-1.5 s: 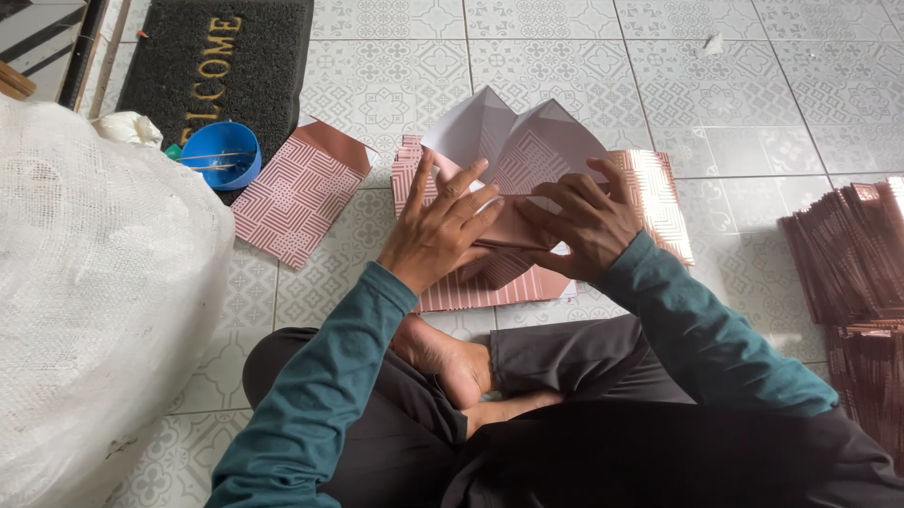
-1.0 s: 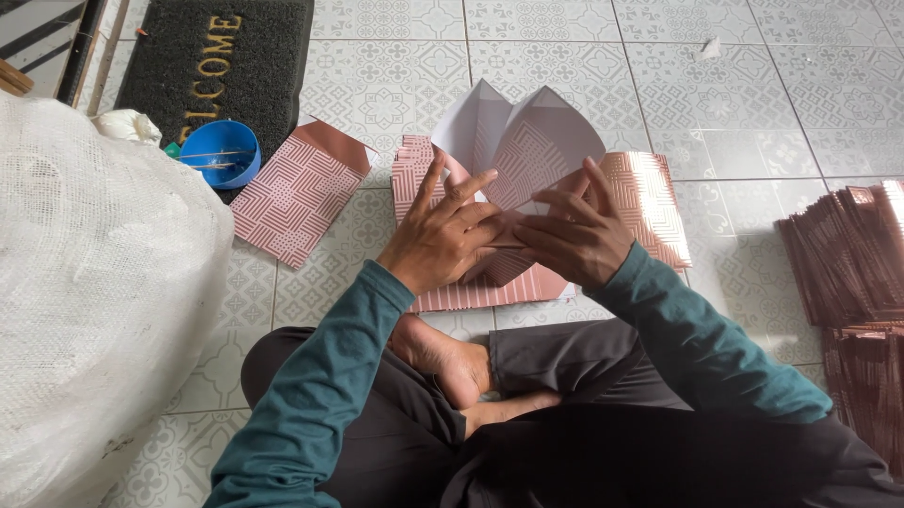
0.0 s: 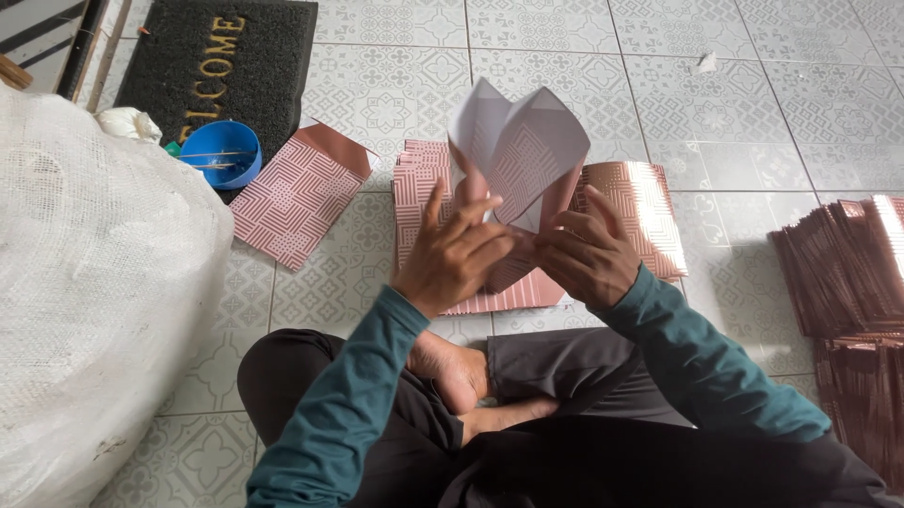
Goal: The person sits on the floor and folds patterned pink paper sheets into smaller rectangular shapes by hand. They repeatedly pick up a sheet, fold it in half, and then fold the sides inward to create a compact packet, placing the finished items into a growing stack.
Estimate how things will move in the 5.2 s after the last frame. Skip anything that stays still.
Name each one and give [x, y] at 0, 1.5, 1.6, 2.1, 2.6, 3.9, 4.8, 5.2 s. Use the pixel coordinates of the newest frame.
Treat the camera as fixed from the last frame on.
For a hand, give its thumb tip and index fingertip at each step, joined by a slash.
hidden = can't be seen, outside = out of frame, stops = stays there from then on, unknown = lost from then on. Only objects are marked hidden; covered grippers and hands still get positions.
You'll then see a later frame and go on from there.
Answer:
pink patterned paper bag: [517, 186] [494, 187] [495, 195] [516, 236] [518, 238] [509, 180] [549, 205] [565, 200]
left hand: [504, 243]/[512, 240] [506, 265]/[508, 237] [474, 236]/[420, 197] [470, 222]/[483, 208] [465, 228]/[474, 215] [493, 255]/[469, 165] [517, 219]/[529, 190] [544, 234]/[548, 199]
right hand: [533, 260]/[534, 250] [527, 246]/[534, 246] [522, 253]/[531, 250] [498, 213]/[494, 177] [471, 201]/[484, 193] [567, 107]/[565, 120] [570, 234]/[538, 208] [584, 227]/[575, 189]

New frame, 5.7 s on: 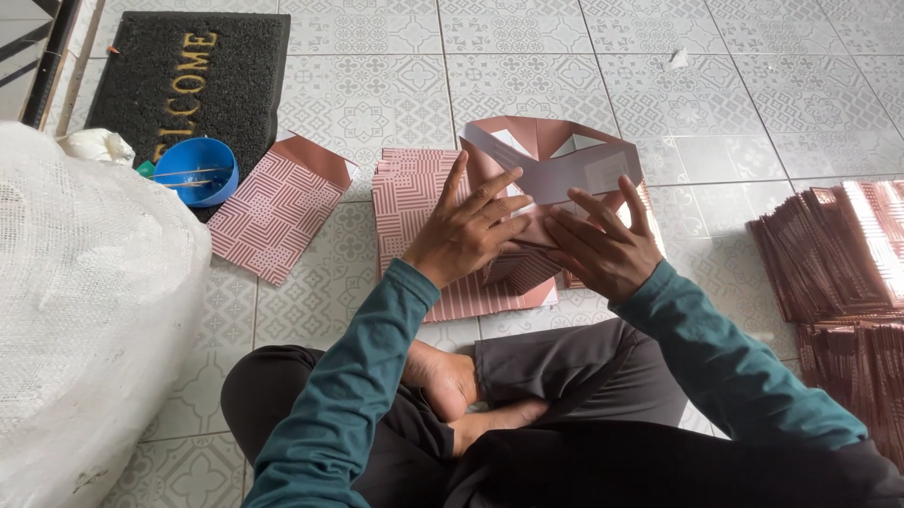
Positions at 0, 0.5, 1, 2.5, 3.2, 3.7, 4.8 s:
pink patterned paper bag: [548, 200] [550, 196] [550, 199] [528, 196] [553, 248] stops
left hand: [518, 244]/[527, 220] [520, 243]/[527, 240] [502, 239]/[519, 241] [498, 220]/[455, 183] [501, 229]/[509, 219] [498, 233]/[504, 220] [488, 224]/[495, 215]
right hand: [550, 254]/[545, 223] [525, 251]/[527, 243] [560, 273]/[562, 261] [570, 243]/[576, 247] [517, 190]/[526, 181] [509, 187]/[525, 179] [521, 181]/[522, 171]

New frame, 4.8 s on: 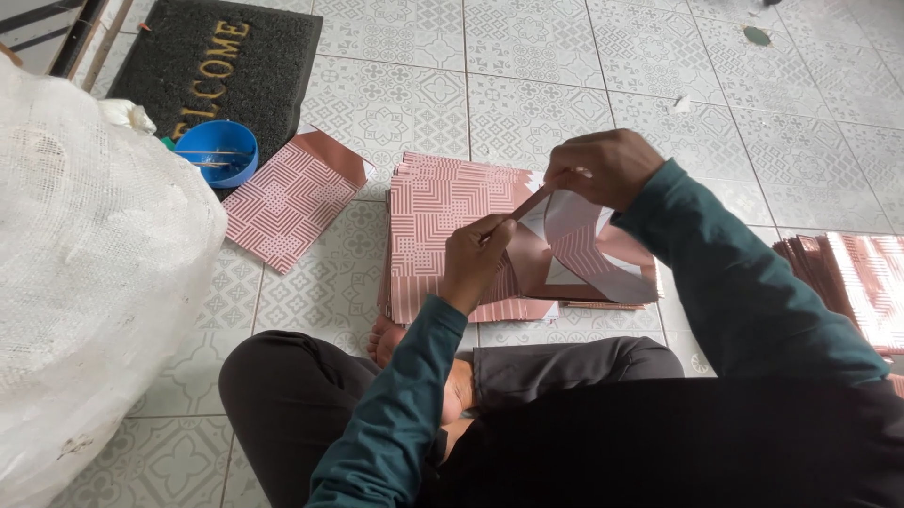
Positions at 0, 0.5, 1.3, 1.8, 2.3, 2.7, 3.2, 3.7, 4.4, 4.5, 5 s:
pink patterned paper bag: [572, 251] [504, 216] [489, 234] stops
left hand: [511, 226]/[517, 219] [452, 235]/[468, 227] [431, 273]/[442, 255] [439, 265]/[441, 265] [449, 269]/[445, 266] [446, 270]/[453, 264] [446, 253]/[439, 261] [447, 245]/[441, 224] [473, 276]/[461, 245] [474, 275]/[465, 245] [471, 280]/[474, 247]
right hand: [547, 189]/[549, 179] [542, 247]/[553, 217] [532, 268]/[528, 249] [526, 272]/[521, 264] [524, 262]/[514, 263] [520, 281]/[513, 263] [525, 260]/[526, 259] [531, 252]/[543, 238] [507, 273]/[507, 257] [503, 274]/[504, 257] [476, 288]/[473, 264]

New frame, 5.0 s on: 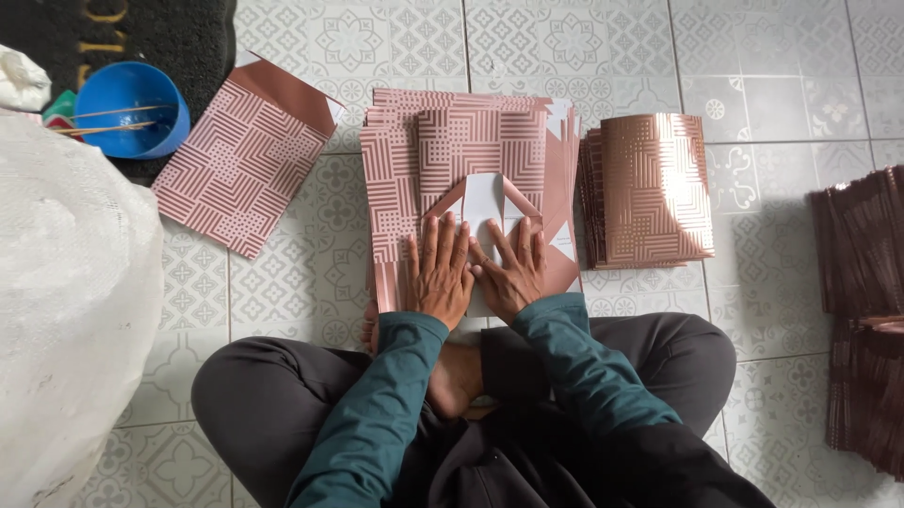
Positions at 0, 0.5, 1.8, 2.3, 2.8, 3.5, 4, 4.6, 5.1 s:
left hand: [467, 263]/[469, 224] [446, 231]/[446, 196] [462, 269]/[459, 249] [468, 272]/[463, 244] [464, 273]/[466, 242] [475, 319]/[473, 262] [463, 291]/[467, 270] [464, 261]/[468, 248] [463, 264]/[467, 250]
right hand: [475, 270]/[470, 241] [537, 224]/[530, 199] [465, 255]/[462, 237] [468, 246]/[470, 230] [534, 241]/[527, 221] [510, 328]/[499, 269] [513, 296]/[507, 274] [507, 261]/[517, 245] [440, 309]/[433, 295]

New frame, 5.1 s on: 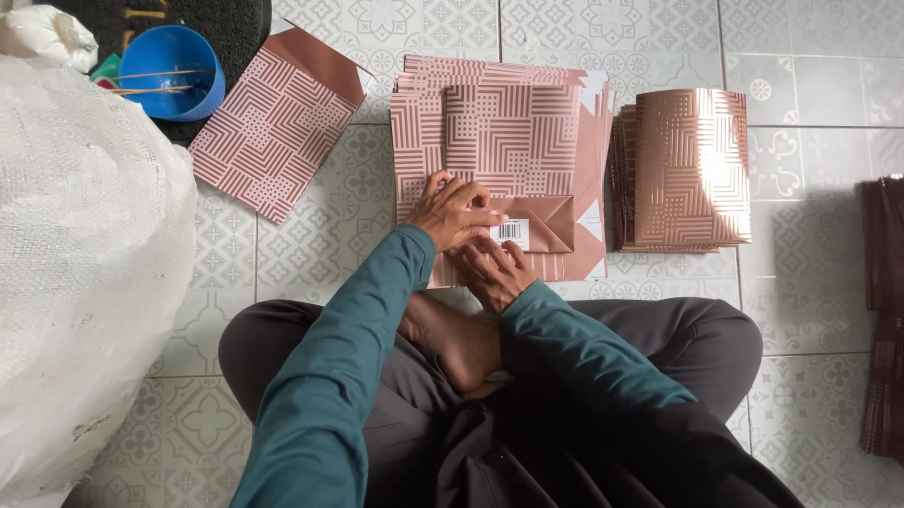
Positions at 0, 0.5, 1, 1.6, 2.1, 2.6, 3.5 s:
pink patterned paper bag: [510, 169] [512, 166] [513, 167] [516, 165] [514, 168] [510, 166] [532, 150]
left hand: [489, 232]/[494, 218] [489, 233]/[494, 218] [492, 232]/[498, 217] [492, 222]/[498, 216] [525, 245]/[540, 219] [522, 244]/[539, 212] [526, 199]/[515, 182]
right hand: [464, 275]/[458, 260] [478, 270]/[468, 260] [535, 263]/[526, 254] [577, 262]/[575, 257] [577, 273]/[575, 259] [557, 259]/[548, 237] [555, 214]/[553, 201]

